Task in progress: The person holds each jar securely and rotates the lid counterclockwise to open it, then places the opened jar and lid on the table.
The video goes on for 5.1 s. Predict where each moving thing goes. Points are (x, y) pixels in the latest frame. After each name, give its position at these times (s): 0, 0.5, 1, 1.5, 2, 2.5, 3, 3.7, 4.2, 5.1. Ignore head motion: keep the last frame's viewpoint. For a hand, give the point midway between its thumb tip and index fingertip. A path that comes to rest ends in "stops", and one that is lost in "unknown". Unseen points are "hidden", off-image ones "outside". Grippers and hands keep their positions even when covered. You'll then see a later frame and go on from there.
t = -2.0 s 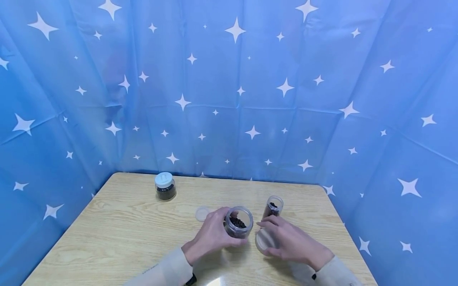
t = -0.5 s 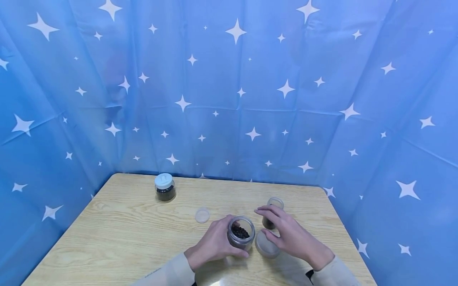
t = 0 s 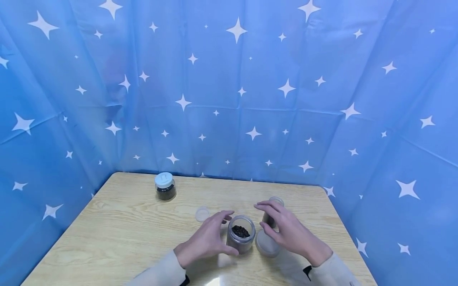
small jar with light blue lid: (165, 187) (165, 187) (165, 187) (165, 187) (165, 186) (167, 187) (167, 188) (170, 191) (172, 191) (197, 198)
left hand: (242, 233) (210, 209) (181, 197) (163, 191) (165, 188) (168, 187) (170, 189) (174, 194) (178, 193) (204, 200)
right hand: (264, 215) (267, 209) (262, 204) (251, 203) (243, 202) (238, 202) (237, 201) (233, 200) (231, 200) (229, 194)

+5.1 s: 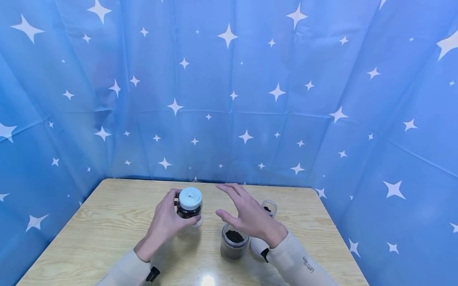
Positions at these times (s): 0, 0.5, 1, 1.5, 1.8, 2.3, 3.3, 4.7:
small jar with light blue lid: (190, 203) (205, 209) (214, 213) (215, 215) (215, 216) (214, 217) (217, 213) (219, 211)
left hand: (197, 205) (214, 212) (221, 216) (223, 216) (223, 218) (223, 220) (226, 217) (229, 213)
right hand: (222, 198) (216, 203) (213, 208) (212, 211) (212, 212) (211, 214) (213, 211) (216, 208)

